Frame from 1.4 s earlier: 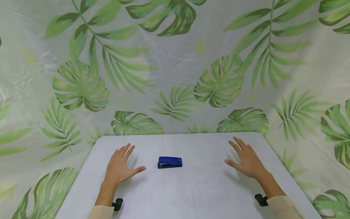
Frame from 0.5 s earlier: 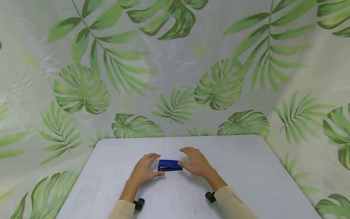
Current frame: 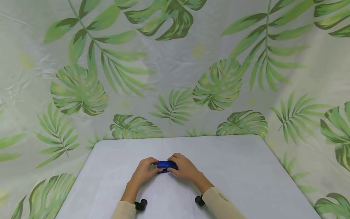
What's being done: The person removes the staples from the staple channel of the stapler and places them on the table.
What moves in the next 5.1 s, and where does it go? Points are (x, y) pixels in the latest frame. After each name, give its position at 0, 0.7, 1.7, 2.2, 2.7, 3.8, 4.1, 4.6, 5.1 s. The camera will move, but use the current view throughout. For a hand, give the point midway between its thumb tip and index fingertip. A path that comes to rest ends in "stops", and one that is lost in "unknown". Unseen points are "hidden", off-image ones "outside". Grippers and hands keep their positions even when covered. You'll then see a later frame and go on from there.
blue stapler: (167, 166) (165, 166) (170, 165) (172, 167) (175, 166) (179, 166) stops
right hand: (170, 164) (166, 164) (171, 159) (177, 156) (183, 156) (195, 159) stops

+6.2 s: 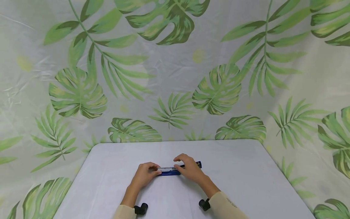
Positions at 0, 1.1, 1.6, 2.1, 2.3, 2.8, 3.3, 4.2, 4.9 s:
silver staple strip: hidden (170, 169) (169, 168) (169, 167) (170, 167) (181, 162) (191, 160) (207, 163) (208, 167)
right hand: (176, 162) (173, 169) (172, 167) (172, 166) (174, 166) (184, 162) (195, 159) (210, 162) (212, 167)

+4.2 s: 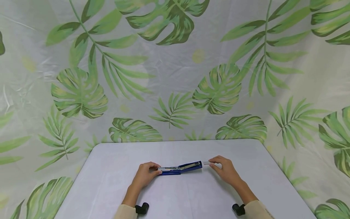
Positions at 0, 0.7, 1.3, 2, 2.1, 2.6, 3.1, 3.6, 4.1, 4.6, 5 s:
blue stapler: (179, 170) (179, 170) (179, 169) (178, 170) (178, 170) (179, 170) (179, 169) (179, 170) (178, 170) (173, 172) (191, 166)
silver staple strip: (207, 163) (208, 167) stops
right hand: (211, 162) (212, 166) (213, 169) (213, 168) (214, 168) (213, 168) (208, 160) (196, 157) (185, 158) (174, 163) (169, 167)

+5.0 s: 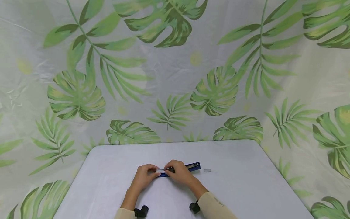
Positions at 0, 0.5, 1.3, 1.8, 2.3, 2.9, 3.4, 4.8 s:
blue stapler: (189, 167) (188, 167) (188, 168) (188, 168) (190, 168) (171, 173) (176, 172) (177, 171)
silver staple strip: (162, 170) (161, 171) (161, 170) (161, 170) (163, 169) (170, 165) (177, 162) (204, 158)
right hand: (167, 169) (166, 171) (163, 167) (163, 169) (166, 167) (171, 164) (179, 161) (206, 156)

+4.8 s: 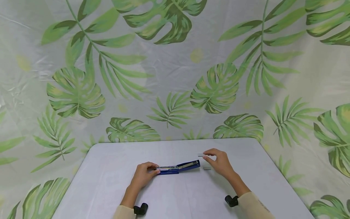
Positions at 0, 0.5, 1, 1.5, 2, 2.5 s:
silver staple strip: (204, 156) (212, 158) (214, 162) (216, 165) stops
right hand: (206, 155) (213, 157) (215, 161) (219, 164) (219, 166) (219, 167)

